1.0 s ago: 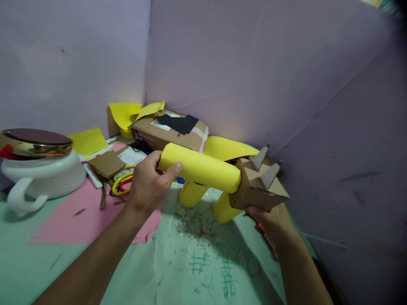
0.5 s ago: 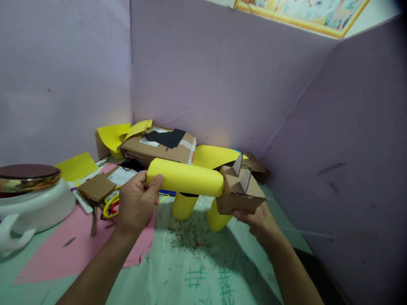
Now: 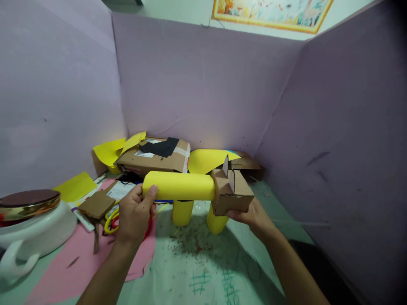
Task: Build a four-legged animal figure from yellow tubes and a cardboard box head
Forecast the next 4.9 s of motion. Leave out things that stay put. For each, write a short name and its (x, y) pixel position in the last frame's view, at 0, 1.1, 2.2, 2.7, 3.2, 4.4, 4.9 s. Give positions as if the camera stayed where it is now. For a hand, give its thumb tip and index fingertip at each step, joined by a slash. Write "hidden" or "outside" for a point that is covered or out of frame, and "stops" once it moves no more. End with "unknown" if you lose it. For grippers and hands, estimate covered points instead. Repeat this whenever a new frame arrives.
left hand: (158, 185)/(155, 195) (156, 185)/(153, 194) (162, 187)/(157, 194) (160, 187)/(155, 198) (161, 186)/(154, 198) (146, 183)/(146, 184) (143, 183)/(144, 186)
right hand: (226, 211)/(225, 180) (175, 218)/(193, 195) (168, 225)/(180, 198) (260, 208)/(267, 173) (228, 211)/(226, 191) (227, 210)/(227, 198) (226, 210)/(226, 196)

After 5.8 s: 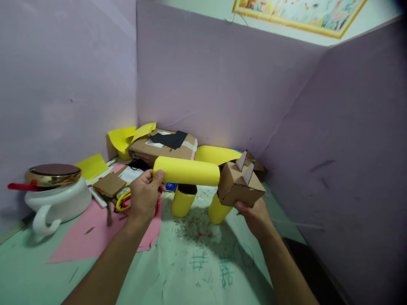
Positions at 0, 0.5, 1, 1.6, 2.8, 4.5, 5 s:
long yellow tube: (186, 172) (188, 208) (191, 256) (191, 256) (191, 256) (191, 256) (193, 216)
cardboard box head with ears: (253, 185) (282, 184) (281, 191) (278, 190) (280, 190) (259, 185) (263, 185)
short yellow tube with dark brown inside: (184, 201) (184, 201) (184, 201) (184, 201) (227, 210) (223, 214) (223, 214)
short yellow tube with orange printed inside: (219, 210) (219, 210) (219, 210) (218, 174) (190, 207) stops

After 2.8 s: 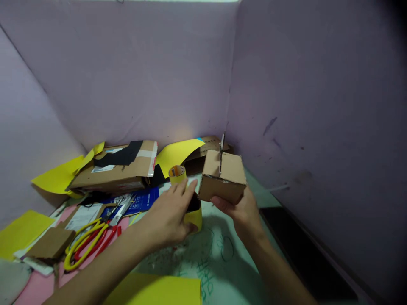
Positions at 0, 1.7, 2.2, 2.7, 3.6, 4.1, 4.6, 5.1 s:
long yellow tube: (156, 291) (156, 291) (141, 248) (126, 205) (130, 208) (132, 209) (134, 208) (136, 208)
cardboard box head with ears: (223, 177) (204, 179) (209, 177) (200, 178) (193, 187) stops
left hand: (190, 223)/(196, 185) (113, 285)/(115, 252) unknown
right hand: (210, 195)/(227, 165) (196, 199)/(205, 172) (201, 196)/(210, 173) (194, 200)/(202, 162) (189, 209)/(191, 174) (188, 210)/(190, 179) (190, 209)/(192, 191) (190, 208)/(192, 190)

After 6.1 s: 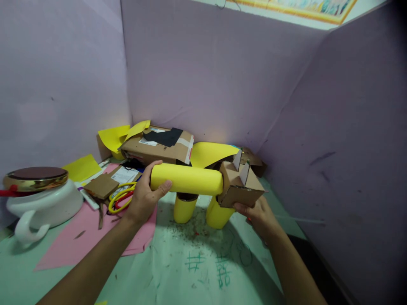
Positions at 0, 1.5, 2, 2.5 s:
long yellow tube: (186, 180) (182, 177) (179, 177) (177, 177)
right hand: (232, 203)/(232, 184) (234, 206)/(238, 170) (254, 206)/(246, 168) (268, 200)/(253, 169)

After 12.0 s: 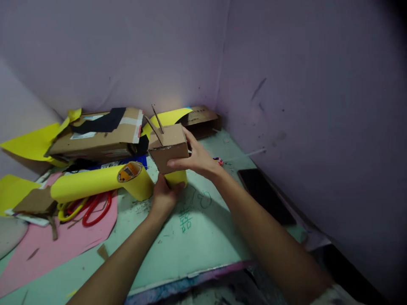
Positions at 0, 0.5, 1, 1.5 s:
cardboard box head with ears: (169, 148) (175, 138) (182, 177) (187, 206)
short yellow tube with dark brown inside: (176, 178) (175, 176) (172, 168) (174, 169)
left hand: (183, 181)/(174, 171) (183, 181)/(173, 171) (180, 175)/(170, 168) (180, 172)/(169, 168)
right hand: (165, 165)/(172, 125) (169, 156)/(185, 121) unknown

